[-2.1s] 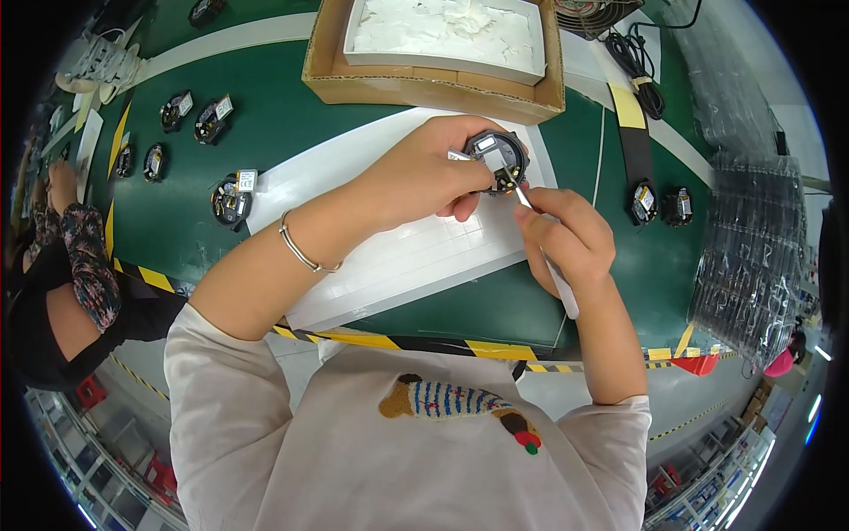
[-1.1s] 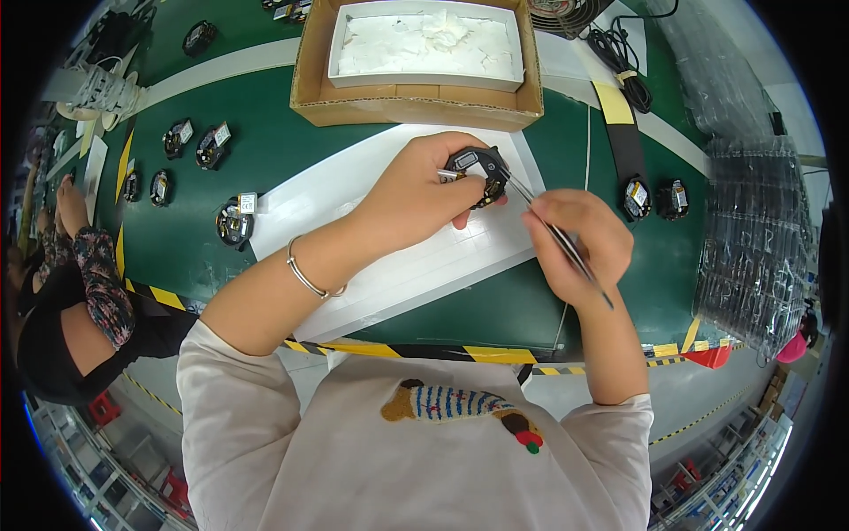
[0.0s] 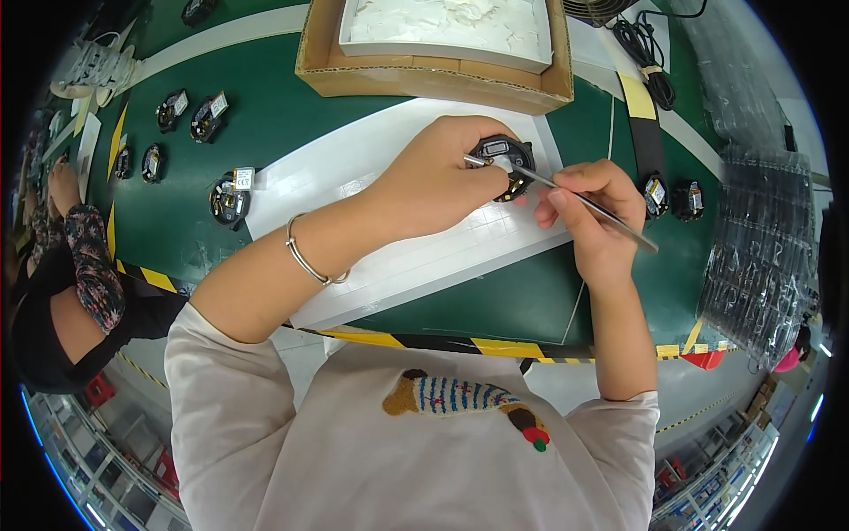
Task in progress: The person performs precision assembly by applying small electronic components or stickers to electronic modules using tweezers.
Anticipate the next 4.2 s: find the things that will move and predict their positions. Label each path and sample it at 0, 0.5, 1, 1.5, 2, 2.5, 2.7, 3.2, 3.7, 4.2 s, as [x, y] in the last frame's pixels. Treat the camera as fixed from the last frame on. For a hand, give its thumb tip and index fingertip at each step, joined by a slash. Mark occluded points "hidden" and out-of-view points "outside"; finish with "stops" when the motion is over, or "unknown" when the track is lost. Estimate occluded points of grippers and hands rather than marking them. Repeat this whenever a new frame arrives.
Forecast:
metal tweezers: [586, 206] [582, 203] [591, 39] [517, 169] [562, 159] [591, 156] [596, 159] [579, 157] [571, 146] [577, 149]
round black electronic module: [503, 167] [498, 167] [500, 156] [515, 160] [510, 150] [509, 141] [510, 145] [506, 151] [504, 167] [500, 171]
left hand: [502, 177]/[525, 166] [486, 146]/[521, 154] [489, 163]/[527, 142] [496, 187]/[527, 139] [499, 157]/[518, 133] [499, 138]/[519, 134] [497, 144]/[517, 138] [496, 166]/[511, 141] [503, 183]/[511, 162] [509, 193]/[487, 179]
right hand: [549, 194]/[559, 184] [553, 198]/[562, 186] [550, 30]/[561, 24] [539, 173]/[515, 117] [547, 155]/[554, 141] [523, 148]/[532, 151] [523, 160]/[534, 161] [516, 161]/[533, 168] [519, 169]/[529, 164] [514, 172]/[534, 179]

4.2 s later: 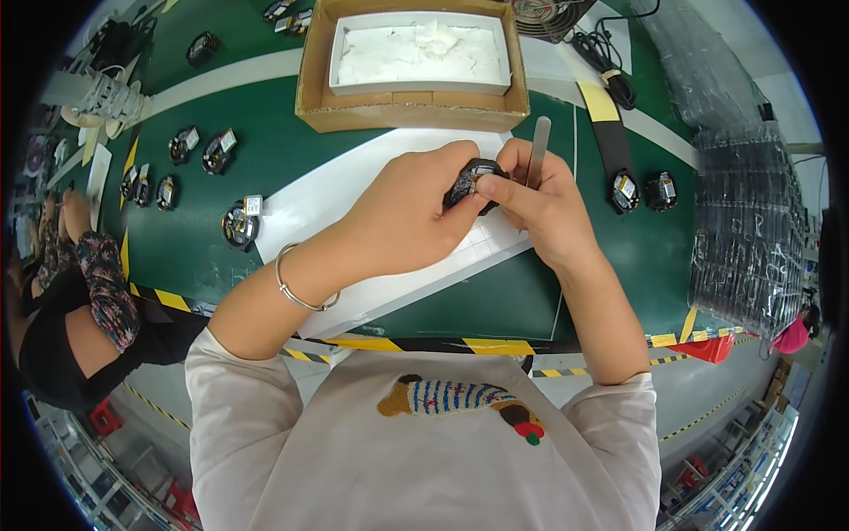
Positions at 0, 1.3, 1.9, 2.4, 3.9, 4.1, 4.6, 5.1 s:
metal tweezers: [536, 157] [661, 146] [548, 221] [537, 228] [554, 262] [519, 234] [515, 240] [541, 224]
round black electronic module: [478, 186] [631, 195] stops
round black electronic module: [241, 224] [245, 212] [242, 245] [463, 186] [485, 161] stops
left hand: [482, 202]/[462, 191] [238, 223]/[246, 186] [250, 249]/[243, 221] [455, 175]/[469, 156] [480, 166]/[497, 151] [478, 172]/[500, 163] [486, 157]/[493, 164] [486, 171]/[494, 165]
right hand: [483, 183]/[502, 188] [654, 129]/[626, 137] [531, 215]/[536, 204] [532, 223]/[532, 215] [545, 223]/[551, 220] [512, 232]/[516, 231] [512, 248]/[513, 240] [532, 220]/[536, 215]

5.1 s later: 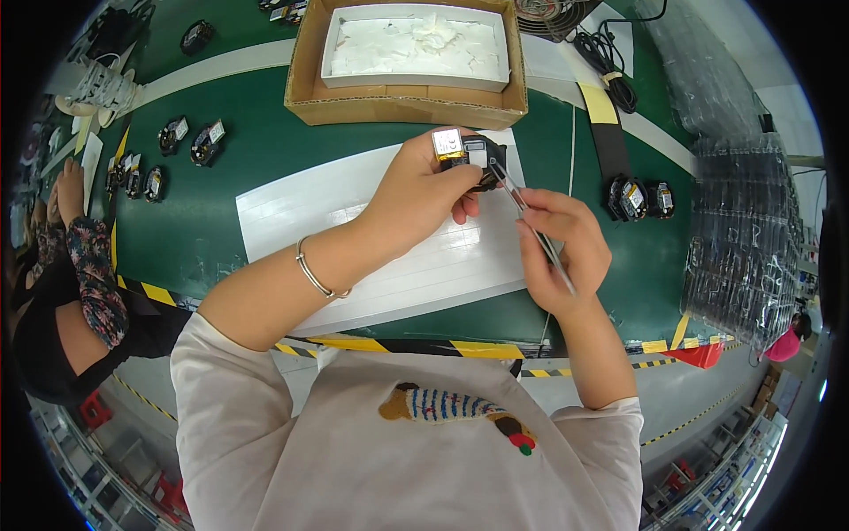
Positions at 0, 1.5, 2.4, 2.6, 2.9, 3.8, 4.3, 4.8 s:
metal tweezers: [535, 227] [550, 216] [550, 215] [558, 198] [576, 79] [519, 177] [553, 159] [546, 160]
left hand: [480, 170]/[489, 164] [473, 172]/[488, 149] [468, 174]/[481, 150] [468, 175]/[484, 151] [469, 166]/[483, 142] [479, 168]/[502, 161] [473, 151]/[496, 153] [478, 168]/[489, 148]
right hand: [526, 222]/[530, 218] [536, 221]/[544, 212] [536, 220]/[546, 210] [554, 200]/[563, 191] [548, 74]/[552, 63] [514, 173]/[503, 142] [498, 163]/[508, 166] [495, 161]/[511, 162]

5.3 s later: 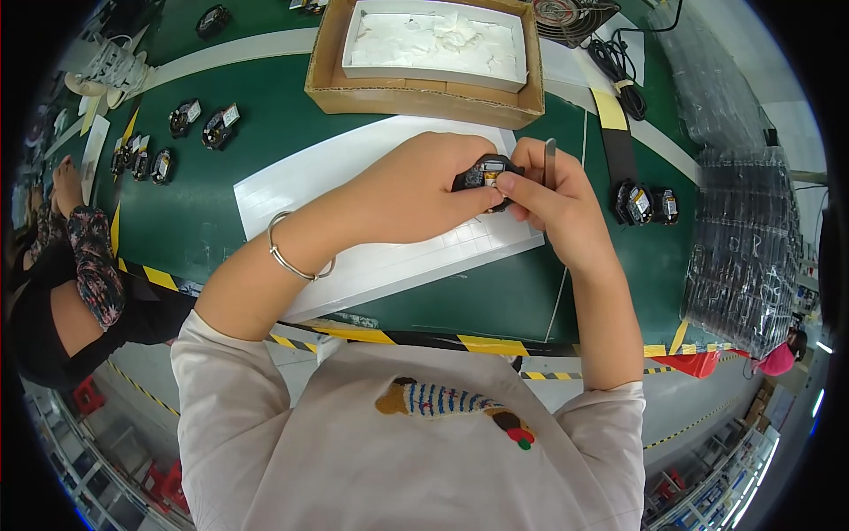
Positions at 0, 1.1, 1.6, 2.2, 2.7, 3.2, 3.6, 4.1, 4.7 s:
metal tweezers: [549, 170] [674, 179] [691, 195] [538, 218] [562, 212] [550, 215] [516, 240] [513, 248] [516, 249]
round black electronic module: [488, 182] [638, 202] stops
round black electronic module: [220, 127] [212, 119] [248, 151] [449, 197] [472, 166] [473, 162] [476, 157] [478, 161] [477, 168]
left hand: [493, 196]/[489, 186] [206, 125]/[205, 100] [245, 147]/[274, 114] [452, 174]/[461, 174] [469, 147]/[476, 149] [475, 145]/[486, 147] [464, 166]/[491, 149] [470, 168]/[494, 157] [470, 161]/[485, 166]
right hand: [500, 178]/[521, 187] [644, 188]/[652, 198] [697, 164]/[662, 162] [534, 209]/[538, 198] [552, 193]/[554, 189] [542, 198]/[546, 191] [502, 219]/[513, 232] [497, 227]/[508, 238] [499, 226]/[510, 237]

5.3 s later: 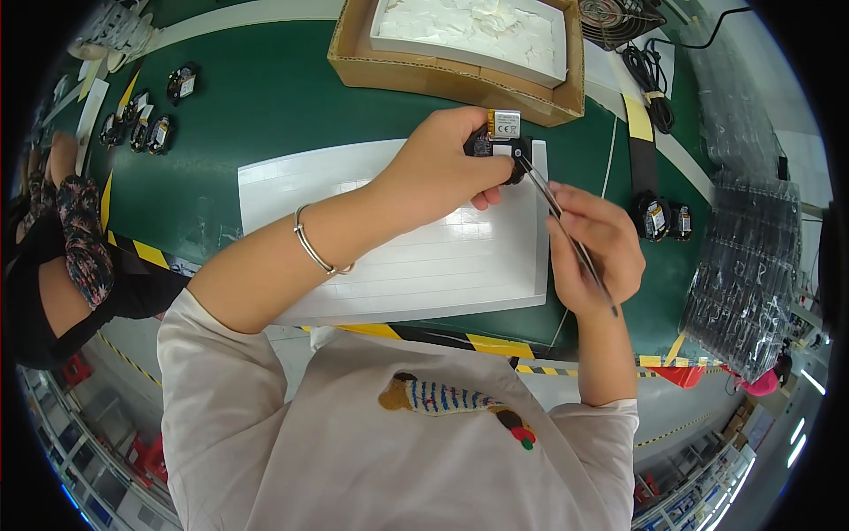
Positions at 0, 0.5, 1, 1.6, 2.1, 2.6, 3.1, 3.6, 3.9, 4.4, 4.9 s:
metal tweezers: [568, 234] [584, 201] [566, 222] [683, 128] [634, 157] [568, 162] [564, 175] [568, 175] [574, 170] [557, 158] [566, 159]
left hand: [507, 161]/[508, 155] [505, 155]/[508, 150] [501, 159]/[511, 150] [488, 153]/[513, 148] [493, 139]/[517, 144] [503, 145]/[522, 141] [499, 144]/[521, 141] [500, 157]/[527, 142] [503, 158]/[525, 139] [498, 152]/[518, 129] [499, 163]/[522, 142]
right hand: [544, 220]/[560, 225] [557, 195]/[572, 187] [546, 208]/[560, 205] [613, 89]/[623, 83] [596, 149]/[586, 130] [513, 163]/[537, 145] [521, 154]/[531, 150] [521, 155]/[530, 156] [518, 153]/[527, 152] [514, 160]/[530, 158] [522, 158]/[543, 162]

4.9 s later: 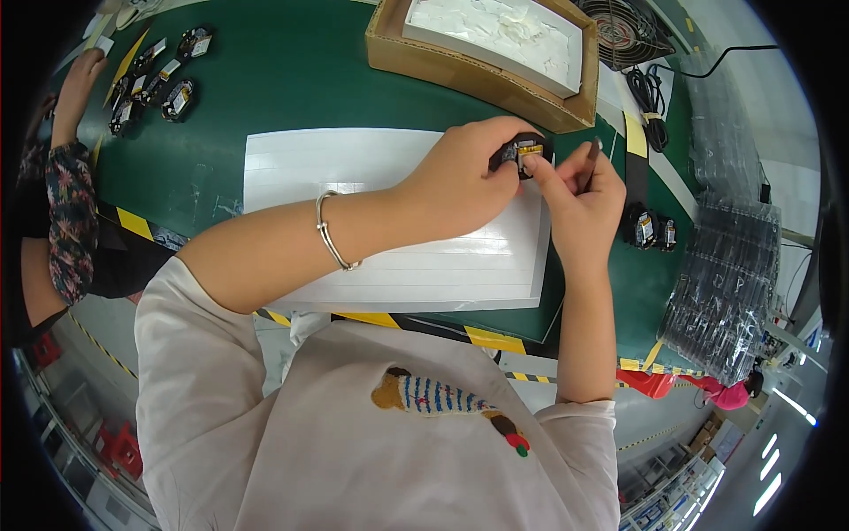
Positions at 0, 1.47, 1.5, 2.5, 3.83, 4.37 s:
metal tweezers: [589, 165] [693, 226] [688, 224] [673, 221] [666, 234] [666, 234]
round black electronic module: [523, 157] [672, 232] [667, 231] [659, 228] stops
clear plastic tray: hidden hidden hidden [745, 153] [798, 173] [779, 326]
left hand: [514, 162]/[536, 146] [488, 252]/[517, 206] [484, 253]/[514, 206] [645, 245]/[648, 216] [616, 240]/[628, 247] [620, 243]/[626, 248]
right hand: [535, 161]/[553, 166] [684, 226]/[678, 243] [678, 225]/[674, 241] [676, 241]/[676, 229] [790, 135]/[788, 128] [758, 321]/[756, 326]

